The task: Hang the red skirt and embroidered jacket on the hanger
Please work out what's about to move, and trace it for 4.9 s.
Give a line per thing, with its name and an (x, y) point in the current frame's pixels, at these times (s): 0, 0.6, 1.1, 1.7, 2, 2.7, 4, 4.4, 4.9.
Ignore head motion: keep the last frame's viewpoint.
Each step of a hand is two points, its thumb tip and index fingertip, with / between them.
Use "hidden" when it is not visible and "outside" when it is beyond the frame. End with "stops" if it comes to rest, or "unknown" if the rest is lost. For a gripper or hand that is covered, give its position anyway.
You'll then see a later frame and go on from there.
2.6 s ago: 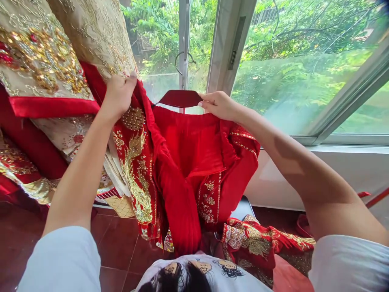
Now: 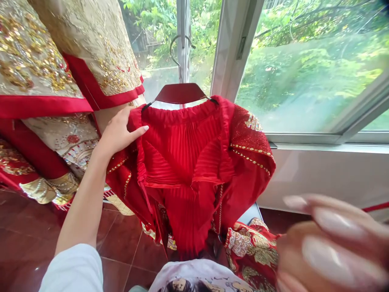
left hand: (147, 126)/(141, 107) (135, 117)/(137, 107) (126, 99)/(134, 111) (166, 150)/(166, 165) (179, 143)/(179, 142) (200, 199)/(205, 214) (178, 176)/(171, 179) (151, 189)/(144, 191) (148, 198)/(162, 198)

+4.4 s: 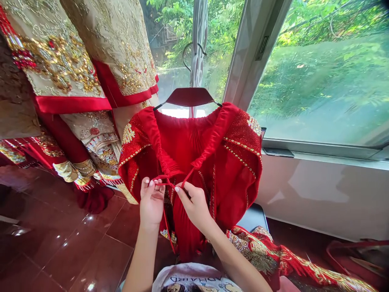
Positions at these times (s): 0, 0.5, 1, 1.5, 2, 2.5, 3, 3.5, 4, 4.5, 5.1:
red pleated skirt with gold trim: (190, 172) (188, 172) (188, 178) (190, 183) (189, 178) (187, 179) (188, 178) (190, 180) (190, 181) (188, 178) (186, 180)
left hand: (154, 181)/(148, 183) (151, 188)/(163, 190) (186, 173)/(173, 183) (136, 152)/(134, 154) (159, 141)/(155, 143) (195, 164)/(187, 159) (192, 155)/(189, 156) (188, 145)/(181, 156) (161, 123)/(160, 129) (157, 130)/(160, 131) (188, 124)/(183, 124)
right hand: (177, 187)/(174, 192) (183, 188)/(180, 194) (196, 178)/(203, 187) (221, 150)/(215, 157) (210, 159)/(202, 162) (204, 162)/(202, 165) (200, 154)/(207, 157) (198, 141)/(206, 155) (203, 130)/(203, 134) (204, 133)/(209, 137) (188, 117)/(188, 123)

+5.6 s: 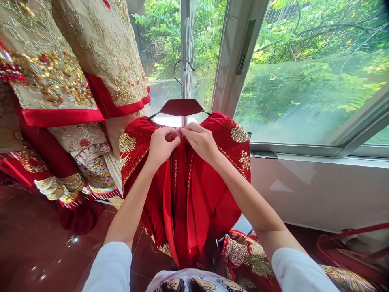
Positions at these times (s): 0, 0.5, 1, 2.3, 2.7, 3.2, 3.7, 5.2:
red pleated skirt with gold trim: (185, 185) (185, 182) (187, 182) (186, 185) (185, 184) (186, 182) (184, 176) (183, 179)
left hand: (180, 137)/(181, 138) (169, 142)/(169, 142) (174, 139)/(171, 141) (175, 145)/(172, 147) (174, 145)/(171, 147) (167, 149)/(166, 150) (184, 192)/(179, 184) (184, 197)/(184, 201)
right hand: (185, 132)/(178, 137) (197, 135)/(196, 139) (194, 134)/(198, 136) (210, 138)/(206, 139) (215, 137)/(211, 137) (216, 137)/(212, 143) (190, 192)/(184, 185) (181, 158)/(180, 163)

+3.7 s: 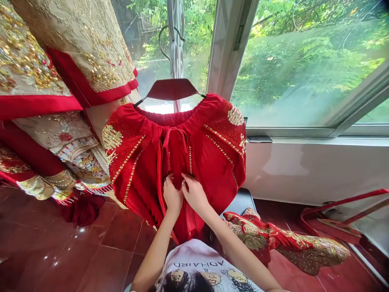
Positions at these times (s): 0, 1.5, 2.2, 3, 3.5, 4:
red pleated skirt with gold trim: (179, 167) (177, 170) (174, 173) (178, 176) (173, 150) (173, 150)
red jacket with gold embroidery: (267, 239) (267, 239) (267, 239) (267, 239) (263, 229) (266, 234)
left hand: (180, 183)/(174, 175) (180, 187)/(180, 191) (163, 181)/(166, 177) (132, 104)/(133, 112) (239, 214)/(245, 207) (244, 225)/(241, 223)
right hand: (185, 183)/(179, 176) (173, 149)/(173, 154) (224, 113)/(222, 118) (234, 103)/(223, 112) (298, 215)/(307, 210) (274, 236)/(274, 238)

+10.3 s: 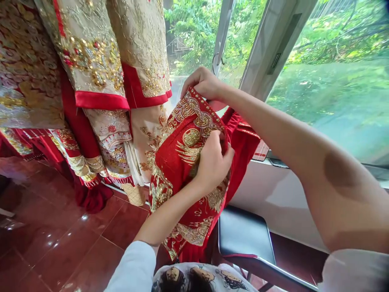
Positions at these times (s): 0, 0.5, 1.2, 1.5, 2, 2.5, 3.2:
red jacket with gold embroidery: (185, 166) (181, 182) (170, 173) (174, 171) (174, 174) (174, 172) (174, 170)
dark red hanger with metal hook: (218, 105) (218, 105) (217, 99) (219, 98) (233, 94) stops
left hand: (222, 146)/(222, 142) (193, 124)/(183, 122) (187, 120)/(183, 120) (193, 118)/(190, 103) (216, 108)/(226, 104) (215, 106)/(228, 104) (225, 103)/(232, 104)
right hand: (192, 95)/(178, 99) (189, 99)/(180, 103) (201, 120)/(203, 128) (222, 116)/(214, 122) (218, 114)/(217, 119) (211, 121)/(215, 124) (236, 109)/(231, 109)

